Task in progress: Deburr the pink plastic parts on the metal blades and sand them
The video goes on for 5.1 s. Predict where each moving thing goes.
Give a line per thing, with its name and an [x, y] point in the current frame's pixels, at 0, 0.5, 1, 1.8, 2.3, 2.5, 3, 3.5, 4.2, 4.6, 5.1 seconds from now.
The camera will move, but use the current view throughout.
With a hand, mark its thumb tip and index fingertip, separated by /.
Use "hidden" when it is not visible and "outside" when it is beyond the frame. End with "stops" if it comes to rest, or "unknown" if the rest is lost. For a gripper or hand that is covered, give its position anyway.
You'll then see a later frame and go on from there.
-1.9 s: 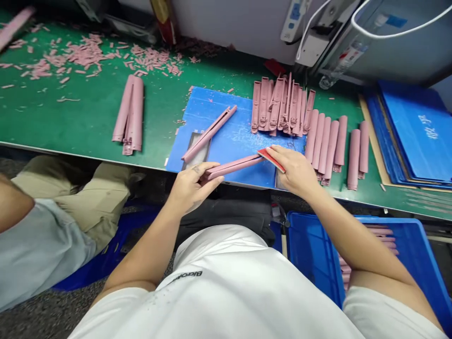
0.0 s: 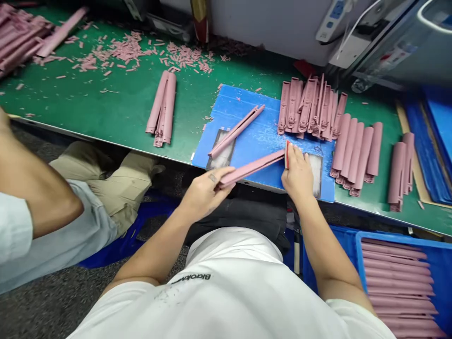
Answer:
red sanding pad: [287, 155] [271, 155] [300, 164] [336, 180] [355, 189] [363, 193] [385, 202] [314, 185] [313, 189] [312, 189] [294, 203]
pink two-piece plastic housing: [251, 168] [244, 170] [257, 142] [287, 144] [272, 143] stops
pink two-piece plastic housing: [237, 132] [237, 132] [237, 132] [283, 137] [269, 134] stops
pink plastic half shell: hidden hidden hidden hidden hidden hidden [361, 156] [270, 177] [265, 180] [263, 181] [268, 183]
pink plastic half shell: hidden hidden hidden hidden hidden hidden [356, 159] [269, 181] [265, 184] [263, 184] [267, 186]
left hand: [233, 182]/[232, 167] [232, 184]/[230, 176] [233, 154]/[231, 130] [267, 141]/[273, 127] [350, 120]/[338, 127] unknown
right hand: [283, 172]/[279, 145] [274, 168]/[263, 149] [301, 173]/[300, 152] [331, 182]/[335, 162] unknown

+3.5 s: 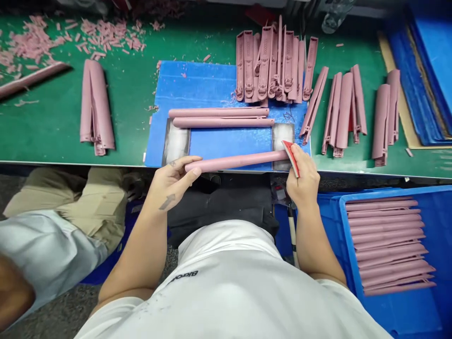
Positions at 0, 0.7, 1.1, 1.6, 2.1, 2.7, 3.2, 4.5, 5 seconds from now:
red sanding pad: [291, 157] [287, 162] [287, 161] [263, 180] [299, 157] [278, 154] [259, 157] [172, 169] [225, 210]
pink plastic half shell: [237, 160] [235, 164] [237, 164] [240, 164] [61, 86] outside [108, 136] [74, 147] outside
pink plastic half shell: [237, 165] [237, 169] [237, 169] [241, 170] [154, 105] [125, 109] [169, 139] [195, 154] [234, 170]
left hand: [204, 169]/[201, 159] [205, 176]/[202, 166] [203, 178]/[201, 168] [205, 181]/[203, 171] [115, 165]/[121, 159] [91, 169]/[102, 161] [155, 173]/[151, 177] [132, 171]/[145, 169] outside
right hand: [293, 167]/[287, 144] [294, 172]/[288, 149] [294, 172]/[289, 149] [270, 193]/[257, 176] [299, 159]/[303, 140] [285, 156]/[284, 139] [270, 160]/[266, 144] [199, 170]/[202, 182] [236, 189]/[236, 204]

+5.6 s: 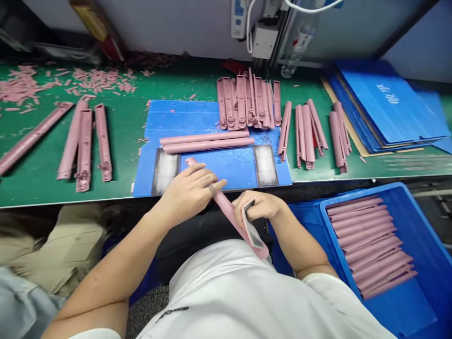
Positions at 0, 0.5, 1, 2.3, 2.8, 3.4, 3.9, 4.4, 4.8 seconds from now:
red sanding pad: [250, 224] [308, 163] [300, 160] [257, 171] [257, 171] [257, 171] [257, 171] [262, 163] [220, 165]
pink plastic half shell: [226, 205] [214, 113] [189, 79] [166, 147] [184, 135] [175, 130] [180, 168] [192, 175] [189, 186]
pink plastic half shell: hidden hidden hidden [256, 81] [194, 120] [189, 121] [183, 164] [190, 169] [187, 182]
left hand: [209, 185]/[226, 182] [194, 136]/[194, 138] [195, 96]/[186, 103] [164, 152]/[190, 161] [187, 143]/[207, 149] [181, 147]/[199, 148] [153, 150]/[175, 149] [160, 188]/[149, 183] [171, 205]/[172, 190]
right hand: [242, 224]/[247, 226] [299, 171]/[297, 166] [293, 167]/[290, 164] [254, 99]/[265, 111] [198, 160]/[204, 163] [196, 167]/[198, 166] [206, 189]/[208, 190] [258, 167]/[262, 155] [223, 174]/[218, 156]

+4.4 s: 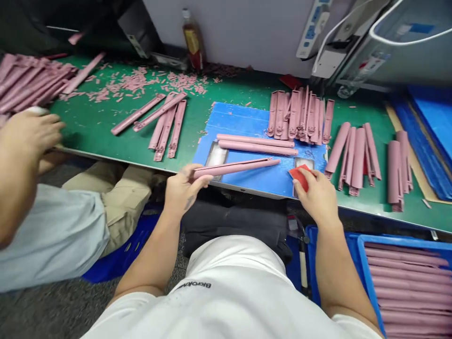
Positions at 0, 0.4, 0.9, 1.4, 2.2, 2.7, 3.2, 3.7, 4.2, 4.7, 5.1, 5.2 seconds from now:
red sanding pad: [300, 176] [263, 167] [229, 193] [243, 184] [251, 166] [276, 164] [303, 172] [341, 184] [360, 200] [383, 215] [302, 172] [312, 170]
pink plastic half shell: [237, 169] [234, 180] [243, 189] [242, 189] [232, 186] [235, 184] [218, 157] [261, 155] [256, 157] stops
pink plastic half shell: [237, 165] [233, 176] [243, 184] [240, 186] [231, 183] [234, 179] [219, 152] [262, 152] [256, 154] stops
pink two-piece plastic housing: [338, 149] [338, 149] [338, 149] [338, 149] [338, 149] [338, 149] [338, 149] [338, 149] [330, 154] [351, 155] [324, 181] [315, 180]
left hand: [212, 173]/[202, 167] [220, 189]/[219, 178] [223, 204]/[223, 190] [220, 205]/[221, 192] [216, 199]/[214, 189] [210, 196]/[208, 186] [197, 168]/[192, 158] [275, 159]/[282, 150] [335, 138]/[342, 139] [326, 151]/[323, 133] [291, 185]/[290, 176] [288, 190]/[289, 180]
right hand: [295, 179]/[301, 169] [261, 176]/[260, 159] [260, 187]/[242, 172] [265, 186]/[252, 167] [256, 186]/[242, 169] [271, 181]/[263, 162] [301, 183]/[297, 160] [334, 191]/[336, 172] [349, 207]/[356, 191] [370, 220]/[384, 201] [315, 193]/[308, 168] [314, 193]/[302, 170]

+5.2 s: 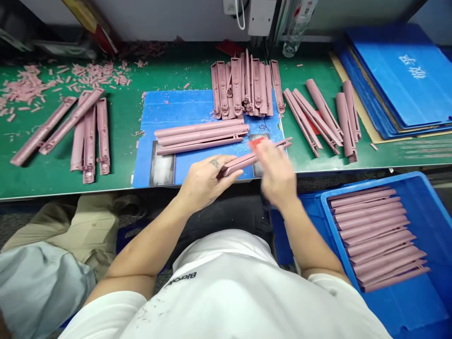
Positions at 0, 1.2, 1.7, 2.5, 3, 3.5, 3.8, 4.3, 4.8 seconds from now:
red sanding pad: [258, 146] [234, 143] [279, 138] [302, 147] [300, 150] [284, 149] [291, 147] [289, 150] [278, 146]
pink two-piece plastic housing: [254, 157] [239, 149] [231, 155] [199, 155] stops
pink two-piece plastic housing: [302, 121] [302, 121] [302, 121] [305, 130] [264, 151] [256, 169] [260, 170] [251, 164] [252, 168]
left hand: [239, 174]/[239, 163] [227, 168]/[225, 161] [208, 172]/[208, 167] [296, 108]/[297, 109] [239, 161]/[241, 149] [242, 184]/[239, 174] [244, 188]/[241, 177] [231, 177]/[231, 165] [238, 184]/[237, 173]
right hand: [269, 169]/[253, 149] [257, 160]/[239, 141] [281, 153]/[271, 134] [300, 154]/[308, 129] [305, 163]/[301, 140] [276, 171]/[263, 152] [282, 168]/[270, 147] [295, 159]/[291, 139] [272, 170]/[256, 150]

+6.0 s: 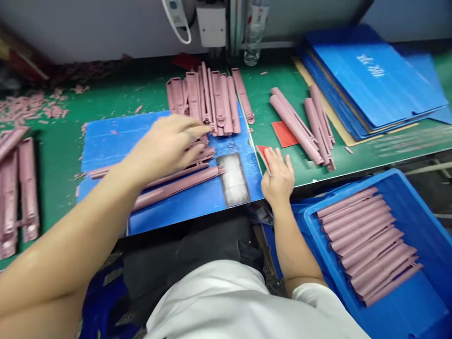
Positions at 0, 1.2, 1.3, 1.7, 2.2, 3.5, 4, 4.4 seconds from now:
red sanding pad: [264, 156] [229, 175] [225, 177] [274, 165] [215, 180] [259, 162] [285, 191] [258, 177]
pink two-piece plastic housing: [297, 130] [226, 205] [220, 212] [222, 207] [218, 200] hidden [197, 182] hidden
pink two-piece plastic housing: hidden [288, 132] [288, 132] [288, 132] [288, 132] [301, 124] [273, 160] [216, 233]
left hand: [203, 145]/[211, 131] [204, 227]/[205, 216] [205, 232]/[205, 218] [198, 225]/[199, 208] [200, 225]/[201, 208] [278, 102]/[287, 94] unknown

